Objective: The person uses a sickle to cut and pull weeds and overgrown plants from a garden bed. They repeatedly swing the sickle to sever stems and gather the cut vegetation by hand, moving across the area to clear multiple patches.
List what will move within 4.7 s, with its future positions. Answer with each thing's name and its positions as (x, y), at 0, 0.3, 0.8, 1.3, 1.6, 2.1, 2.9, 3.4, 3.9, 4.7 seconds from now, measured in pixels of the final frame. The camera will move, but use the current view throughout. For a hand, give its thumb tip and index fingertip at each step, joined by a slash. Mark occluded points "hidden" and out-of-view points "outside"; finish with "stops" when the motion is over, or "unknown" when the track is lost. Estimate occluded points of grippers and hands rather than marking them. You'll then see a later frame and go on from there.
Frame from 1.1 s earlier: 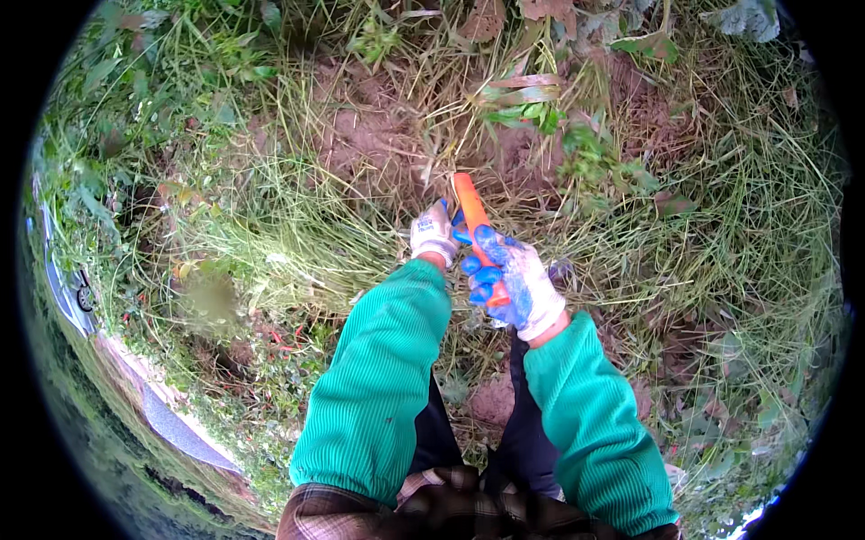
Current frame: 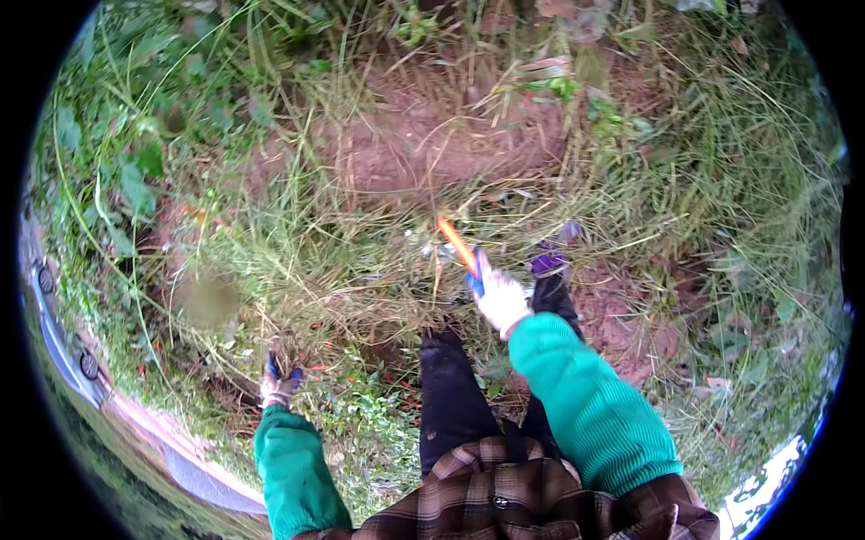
sickle with orange handle: (446, 225) (499, 234) (650, 263) (769, 372) (744, 296) (766, 363) hidden hidden hidden hidden
bunch of long grass: (297, 300) (322, 264) hidden hidden hidden hidden hidden hidden hidden hidden
left hand: (300, 366)/(279, 348) (292, 337)/(266, 309) (307, 303)/(301, 289) (443, 255)/(440, 230) (593, 211)/(587, 184) (734, 194)/(731, 170) unknown
right hand: (474, 280)/(484, 251) (512, 303)/(519, 283) (636, 320)/(645, 311) (733, 402)/(740, 398) (720, 340)/(718, 328) (746, 396)/(742, 389) unknown

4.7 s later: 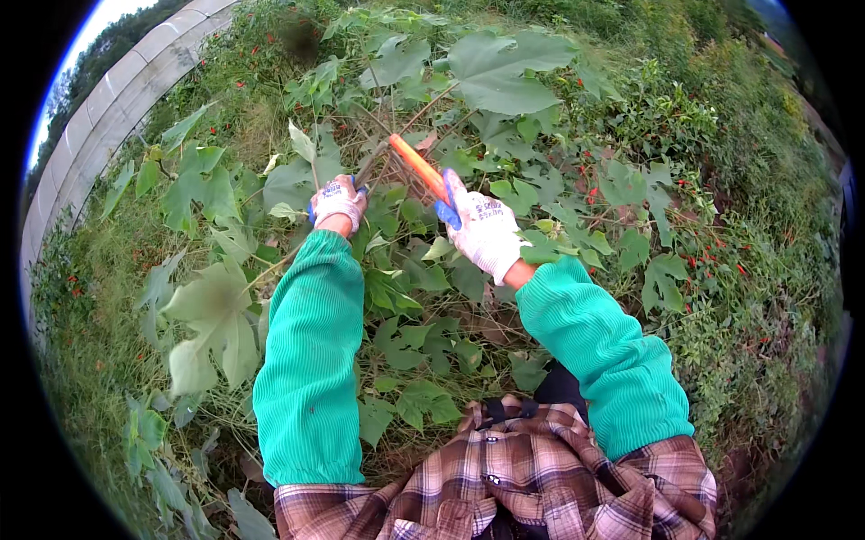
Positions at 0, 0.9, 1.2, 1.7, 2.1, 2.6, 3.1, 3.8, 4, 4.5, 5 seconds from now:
sickle with orange handle: (399, 144) (528, 224) (517, 222) (568, 201) (537, 178) (391, 196) (446, 264) (585, 297) (566, 286) (428, 137) (393, 233)
bunch of broad-leaved branches: (291, 243) (319, 234) (393, 279) (318, 275) (248, 303) (377, 258) (307, 255) (357, 296) (346, 327) (282, 342) (356, 248)
left hand: (366, 190)/(351, 190) (362, 174)/(368, 178) (445, 234)/(441, 228) (284, 233)/(284, 234) (162, 293)/(156, 274) (400, 299)/(422, 261) (350, 233)/(348, 220) (363, 283)/(351, 280) (311, 298)/(306, 299) (252, 391)/(239, 374) (359, 247)/(351, 208)
right hand: (442, 210)/(452, 174) (564, 312)/(565, 276) (540, 305)/(539, 276) (596, 287)/(587, 270) (555, 224)/(542, 225) (393, 217)/(391, 220) (456, 290)/(454, 281) (601, 349)/(587, 350) (585, 325)/(570, 327) (416, 167)/(412, 172) (397, 265)/(395, 260)

